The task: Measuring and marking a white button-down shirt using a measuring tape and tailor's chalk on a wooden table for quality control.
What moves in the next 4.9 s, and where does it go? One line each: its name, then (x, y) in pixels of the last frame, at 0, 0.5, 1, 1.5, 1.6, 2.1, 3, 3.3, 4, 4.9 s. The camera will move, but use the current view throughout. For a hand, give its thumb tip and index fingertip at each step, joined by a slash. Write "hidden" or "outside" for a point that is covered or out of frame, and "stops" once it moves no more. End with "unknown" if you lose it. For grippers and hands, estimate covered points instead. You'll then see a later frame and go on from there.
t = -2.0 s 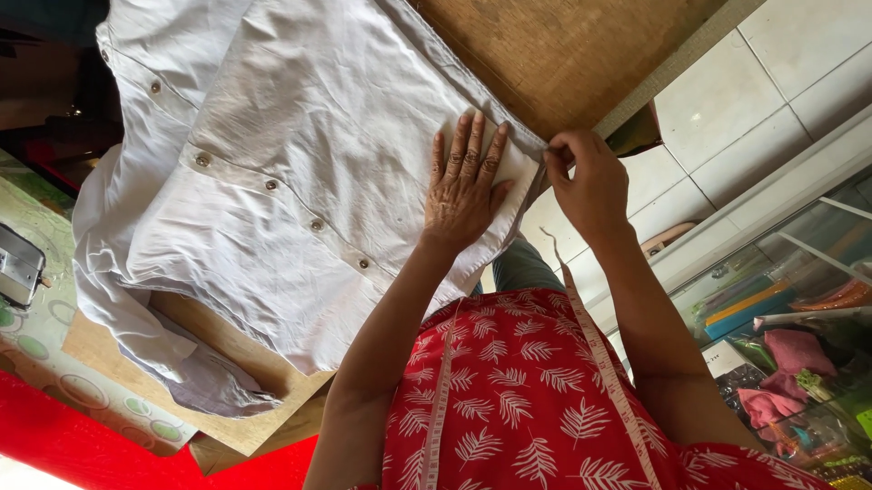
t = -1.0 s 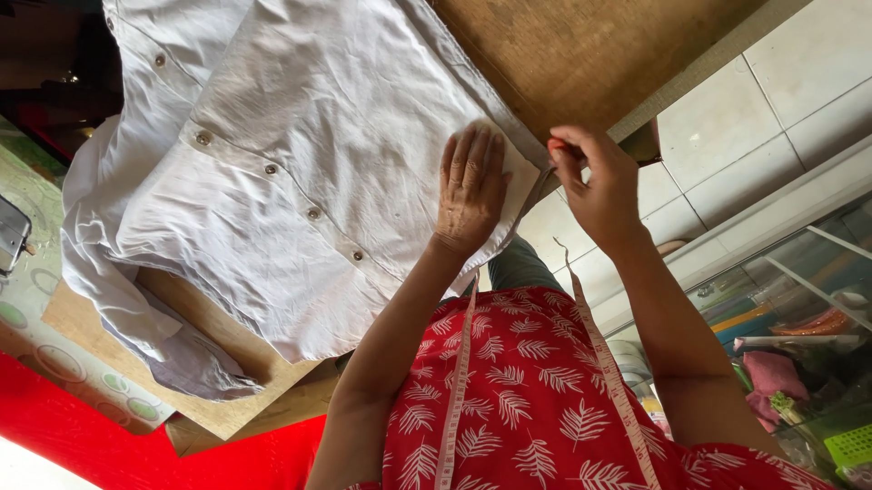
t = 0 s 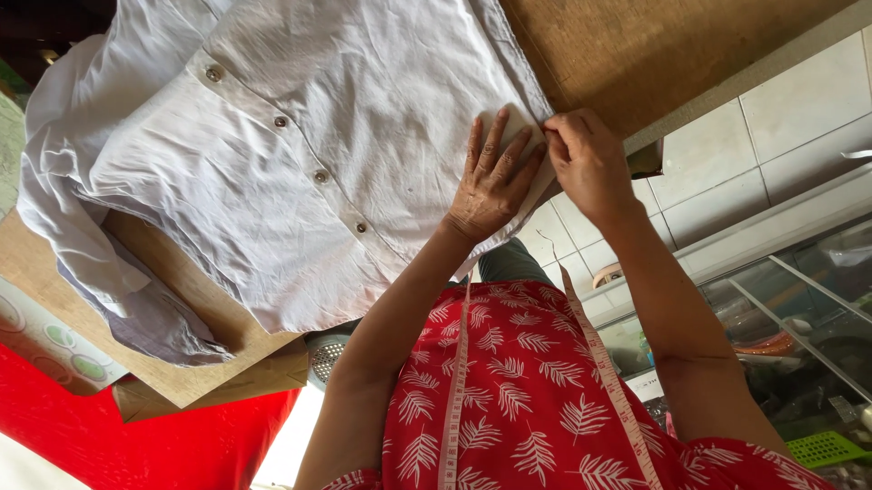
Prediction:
red-orange tailor's chalk: (567, 139) (574, 151) (597, 162) (620, 173) (599, 181) (364, 216) (225, 302) (216, 299) (234, 323) (261, 325)
left hand: (530, 163)/(547, 147) (537, 176)/(557, 160) (542, 181)/(555, 163) (522, 196)/(545, 182) (494, 218)/(511, 207) (248, 316)/(223, 306) (282, 351)/(249, 336) (241, 360)/(224, 351) (259, 356)/(246, 344) (271, 353)/(253, 342)
right hand: (549, 129)/(549, 123) (577, 151)/(580, 141) (566, 153)/(566, 146) (619, 176)/(622, 165) (597, 187)/(601, 179) (362, 220)/(364, 213) (220, 305)/(222, 299) (211, 301)/(213, 296) (235, 326)/(233, 321) (261, 324)/(255, 324)

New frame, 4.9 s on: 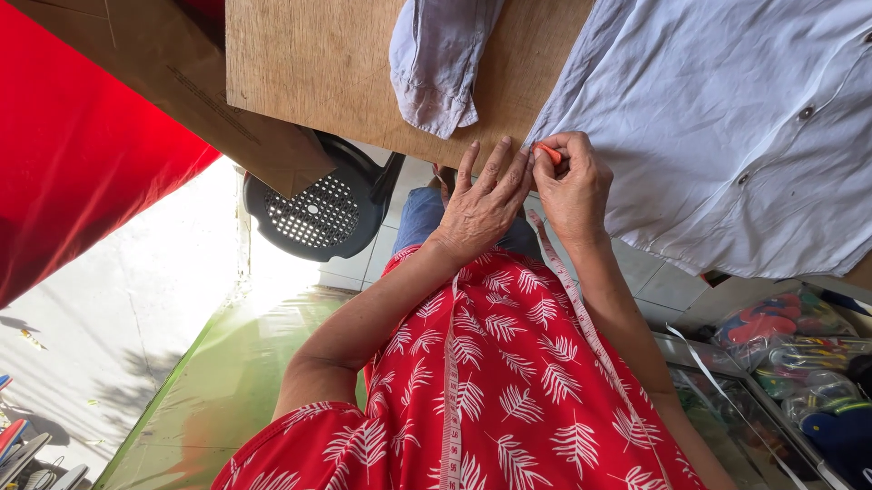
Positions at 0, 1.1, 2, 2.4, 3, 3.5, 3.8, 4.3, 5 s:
red-orange tailor's chalk: (548, 152) (564, 136) (584, 114) (598, 103) (599, 86) (626, 71) (627, 54) (619, 50) (640, 18)
left hand: (510, 187)/(534, 163) (521, 174)/(541, 143) (551, 165)/(557, 127) (550, 163)/(558, 127) (558, 139)/(573, 98) (569, 144)/(572, 95) (588, 123)/(592, 66) (580, 111)/(589, 65) (602, 101)/(606, 37)
right hand: (540, 149)/(547, 144) (560, 132)/(566, 128) (574, 108)/(581, 105) (587, 93)/(593, 89) (591, 79)/(595, 80) (609, 56)/(615, 59) (613, 43)/(620, 45) (615, 42)/(614, 43) (629, 10)/(636, 11)

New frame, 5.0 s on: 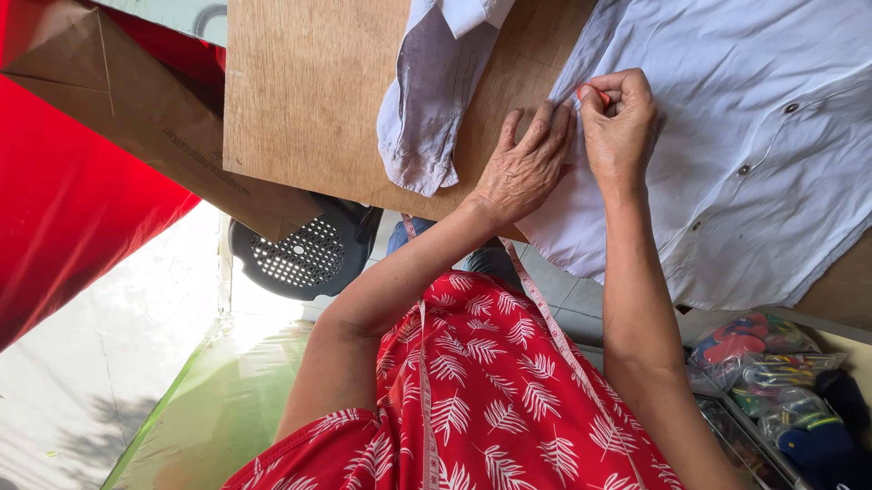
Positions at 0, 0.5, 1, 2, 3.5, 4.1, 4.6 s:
white button-down shirt: (770, 102) (770, 102) (770, 102) (770, 102) (816, 139) (839, 135) outside
pale grey-white long-sleeved shirt: (428, 109) (428, 109) (428, 109) (428, 109) (419, 87) (481, 123) outside
red-orange tailor's chalk: (599, 97) (613, 68) (612, 75) (636, 47) hidden hidden hidden
left hand: (571, 163)/(571, 112) (575, 154)/(574, 111) (580, 139)/(584, 94) (552, 190)/(562, 140) (537, 188)/(527, 152) (587, 176)/(565, 181) (738, 99)/(709, 79)
right hand: (589, 90)/(596, 92) (609, 62)/(617, 64) (601, 67)/(608, 69) (644, 43)/(651, 41) (726, 294)/(722, 287) (768, 270)/(796, 274) outside

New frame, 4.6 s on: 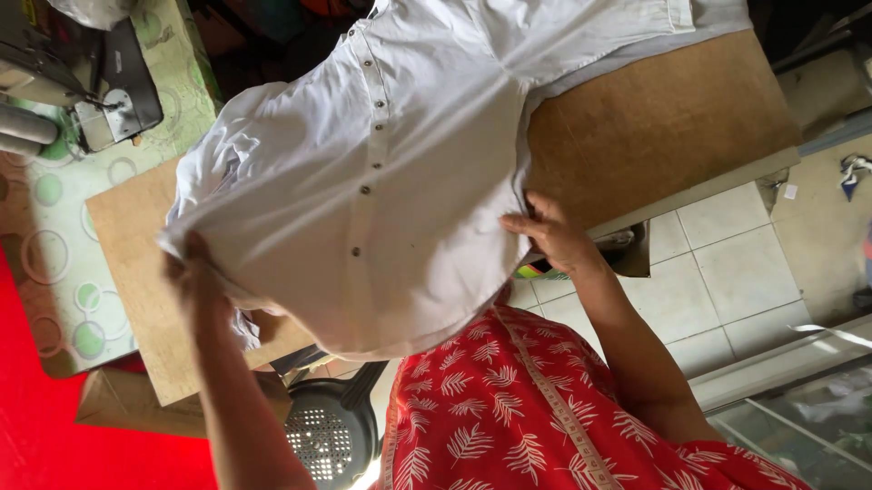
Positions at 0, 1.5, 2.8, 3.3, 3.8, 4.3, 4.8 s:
white button-down shirt: (377, 161) (303, 205) (299, 195) (324, 179) (337, 153) (348, 173) (359, 170)
pale grey-white long-sleeved shirt: (599, 68) (638, 71) (530, 54) stops
left hand: (190, 231)/(194, 229) (402, 271)/(400, 258) (386, 99)/(415, 66) (329, 127)/(331, 133) (341, 76)/(342, 80) (403, 92)/(399, 86) (389, 91)/(385, 89)
right hand: (499, 223)/(496, 206) (657, 131)/(664, 134) (608, 125)/(618, 104) (602, 148)/(610, 143) (688, 143)/(687, 130) (624, 130)/(627, 128) (615, 117)/(622, 110)

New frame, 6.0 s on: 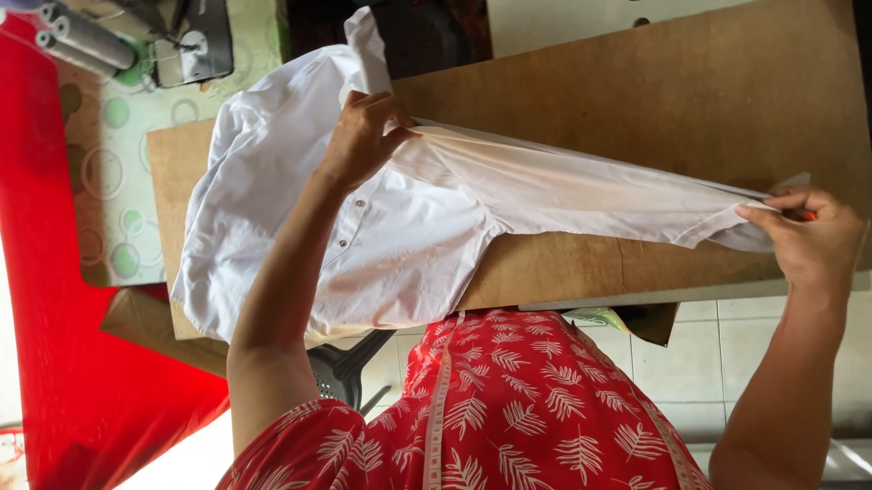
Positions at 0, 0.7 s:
pale grey-white long-sleeved shirt: (743, 237) (727, 248)
red-orange tailor's chalk: (805, 214) (784, 213)

